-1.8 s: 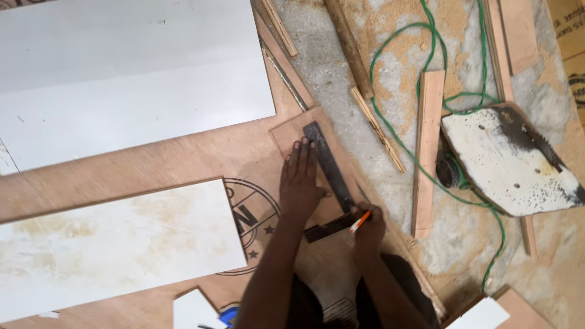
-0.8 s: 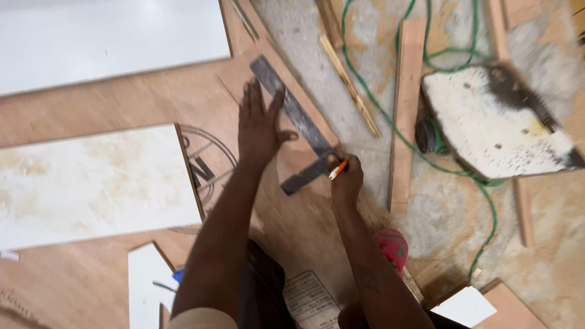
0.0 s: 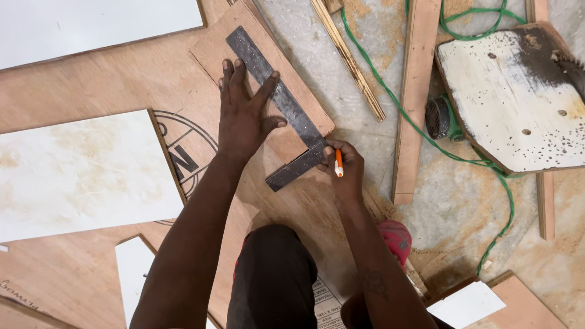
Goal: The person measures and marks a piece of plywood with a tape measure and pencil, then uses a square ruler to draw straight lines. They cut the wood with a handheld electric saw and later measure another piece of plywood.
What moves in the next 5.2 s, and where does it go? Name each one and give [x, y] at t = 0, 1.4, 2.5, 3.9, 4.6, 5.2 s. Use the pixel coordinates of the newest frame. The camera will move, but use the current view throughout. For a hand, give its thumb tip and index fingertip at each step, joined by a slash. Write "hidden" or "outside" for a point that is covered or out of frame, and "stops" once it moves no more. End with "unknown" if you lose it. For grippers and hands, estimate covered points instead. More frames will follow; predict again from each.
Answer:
metal try square: [287, 107] [285, 98] [285, 100] [282, 101] [284, 100] [282, 94]
orange pencil: [339, 162] [336, 161] [339, 163] [333, 164] [332, 163] [327, 158]

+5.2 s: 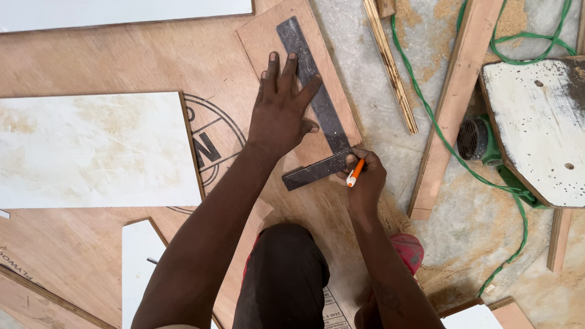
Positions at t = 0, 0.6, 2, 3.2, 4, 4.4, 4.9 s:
metal try square: [320, 102] [318, 104] [319, 101] [321, 99] [333, 105] [336, 100] [339, 94]
orange pencil: [356, 172] [357, 171] [357, 167] [355, 164] [350, 239] [354, 180] [337, 208]
left hand: [316, 130]/[320, 76] [319, 132]/[321, 78] [325, 138]/[305, 68] [337, 147]/[302, 63] [345, 145]/[313, 60] [347, 142]/[316, 57] unknown
right hand: [353, 157]/[351, 149] [349, 156]/[349, 151] [350, 153]/[349, 146] [350, 153]/[351, 141] [354, 209]/[347, 191] [380, 140]/[383, 131] [504, 188]/[490, 185]

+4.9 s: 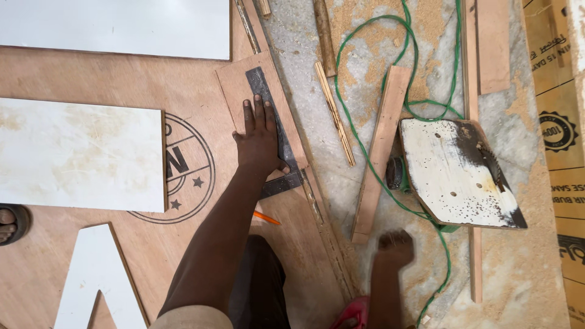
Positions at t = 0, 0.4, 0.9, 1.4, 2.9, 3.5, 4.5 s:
metal try square: [280, 135] [282, 131] [288, 131] [289, 130] [279, 81] [280, 74] [279, 73]
green handheld electric saw: [455, 174] [457, 180] [424, 153] [357, 175] [344, 172] [344, 169] [341, 162]
small rectangular plywood piece: [262, 117] [262, 117] [262, 117] [262, 117] [263, 105] [264, 102] [261, 98]
right hand: [410, 231]/[401, 228] [446, 207]/[436, 201] [470, 153]/[469, 148] [381, 208]/[382, 190] [376, 207]/[374, 190] [377, 202]/[378, 194] [375, 190]/[377, 183]

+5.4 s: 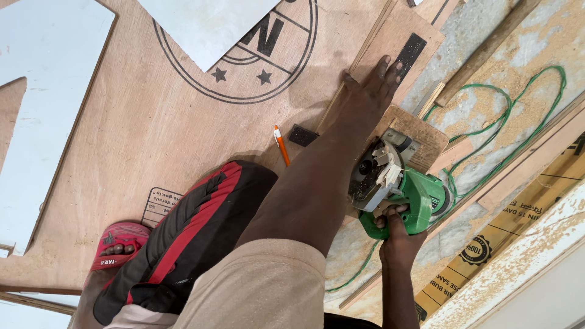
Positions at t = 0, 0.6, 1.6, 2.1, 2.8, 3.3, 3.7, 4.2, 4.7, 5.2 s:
green handheld electric saw: [399, 178] [399, 171] [410, 160] [414, 152] [422, 142] [426, 137] [429, 130] [435, 122] [440, 111] [452, 100]
left hand: [362, 111]/[397, 76] [370, 108]/[394, 77] [370, 111]/[396, 78] [368, 115]/[396, 78] [363, 116]/[397, 79] [369, 113]/[396, 78] [366, 116]/[398, 77] [366, 115]/[397, 77] [372, 117]/[398, 78] [370, 112]/[401, 75]
right hand: [390, 210]/[399, 208] [397, 204]/[405, 202] [408, 194]/[415, 190] [414, 184]/[420, 183] [422, 175]/[428, 172] [426, 169]/[432, 166] [431, 162]/[438, 159] [438, 151]/[444, 148] [446, 142]/[453, 138] [456, 131]/[464, 128]

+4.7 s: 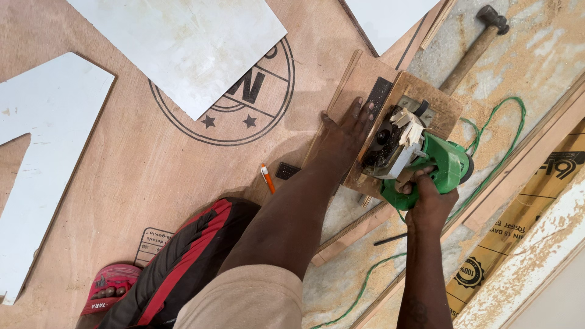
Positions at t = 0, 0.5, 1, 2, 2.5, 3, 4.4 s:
metal try square: [376, 99] [378, 96] [381, 94] [382, 95] [382, 97] [380, 99] [342, 143]
green handheld electric saw: [411, 144] [420, 134] [424, 129] [427, 120] [426, 118] [428, 114] [457, 246]
small rectangular plywood piece: [363, 101] [364, 99] [363, 100] [364, 99] [363, 101] [363, 103] [356, 125]
left hand: [352, 150]/[372, 115] [349, 146]/[374, 113] [347, 144]/[375, 114] [344, 140]/[378, 112] [346, 145]/[376, 115] [342, 148]/[375, 118] [314, 175]/[355, 119]
right hand: [419, 172]/[425, 168] [427, 162]/[434, 159] [435, 158]/[440, 154] [442, 147]/[446, 142] [443, 145]/[449, 141] [447, 140]/[452, 135] [461, 272]/[469, 262]

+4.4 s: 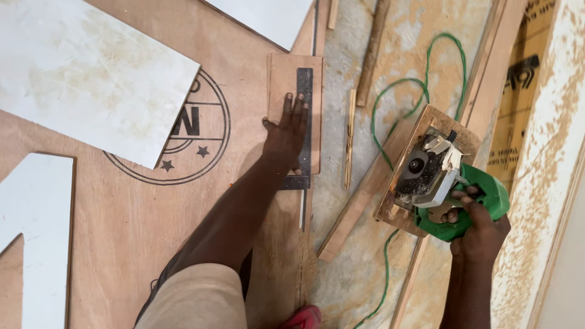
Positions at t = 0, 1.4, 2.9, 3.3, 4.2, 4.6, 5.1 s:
metal try square: [305, 133] [268, 134] [262, 124] [265, 138] [161, 85] [165, 88] [165, 88]
green handheld electric saw: [439, 178] [384, 218] [371, 234] stops
small rectangular plywood piece: [295, 113] [294, 119] [268, 117] [268, 117] [268, 117] [289, 118] [301, 124]
left hand: [296, 172]/[305, 107] [280, 175]/[296, 104] [259, 177]/[270, 136] [232, 187]/[241, 178] [213, 153]/[215, 125] [281, 134]/[279, 105] [305, 127]/[296, 99]
right hand: [469, 201]/[474, 188] [410, 264]/[402, 245] [276, 249]/[271, 251] [238, 238]/[237, 235] [231, 216]/[243, 202] [295, 183]/[308, 179] [302, 176]/[308, 172]

